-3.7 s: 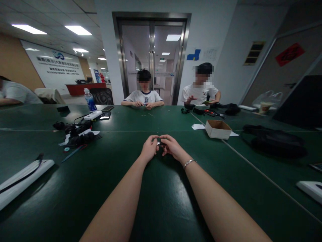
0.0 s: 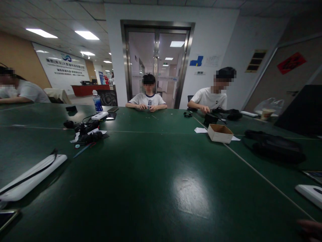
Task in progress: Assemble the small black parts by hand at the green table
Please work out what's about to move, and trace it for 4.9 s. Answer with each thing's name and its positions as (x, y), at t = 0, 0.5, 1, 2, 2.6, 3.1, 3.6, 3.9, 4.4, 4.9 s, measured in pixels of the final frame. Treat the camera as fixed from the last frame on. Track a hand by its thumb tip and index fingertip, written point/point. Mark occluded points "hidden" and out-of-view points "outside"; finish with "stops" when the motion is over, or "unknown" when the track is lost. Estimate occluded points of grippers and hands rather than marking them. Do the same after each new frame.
small black part with metal tip: hidden (174, 153) (165, 145) (163, 142) (165, 142) stops

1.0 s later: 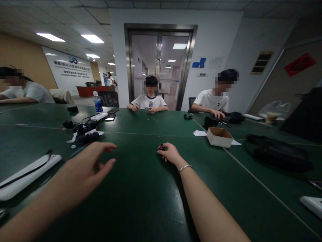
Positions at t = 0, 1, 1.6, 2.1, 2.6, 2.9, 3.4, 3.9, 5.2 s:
left hand: (125, 158)/(124, 147) (157, 143)/(158, 143) (158, 143)/(158, 142) (155, 140)/(158, 143) (156, 140)/(156, 144) (155, 139)/(155, 145) (158, 143)/(158, 141) (157, 144)/(158, 140) (157, 138)/(155, 146)
right hand: (157, 152)/(158, 148) (161, 146)/(161, 142) (163, 144)/(162, 141) (164, 144)/(163, 140) (163, 143)/(163, 140) (162, 143)/(162, 140) (162, 141)/(163, 142) (162, 143)/(162, 140) (162, 144)/(161, 139)

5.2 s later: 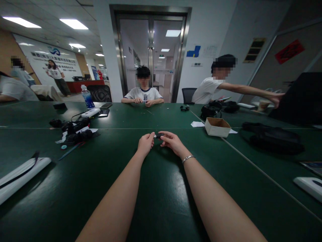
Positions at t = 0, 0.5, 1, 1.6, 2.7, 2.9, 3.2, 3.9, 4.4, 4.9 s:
left hand: (155, 132)/(153, 140) (157, 135)/(156, 135) (156, 135)/(155, 140) (154, 133)/(154, 144) (155, 135)/(155, 133) stops

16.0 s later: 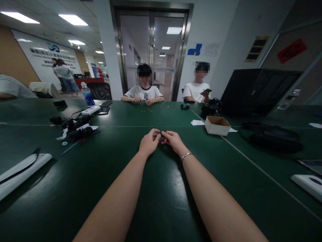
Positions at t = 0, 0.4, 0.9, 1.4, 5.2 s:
right hand: (160, 132)/(163, 136) (160, 132)/(164, 136) (160, 132)/(164, 136) (160, 132)/(163, 135) (233, 164)/(222, 143)

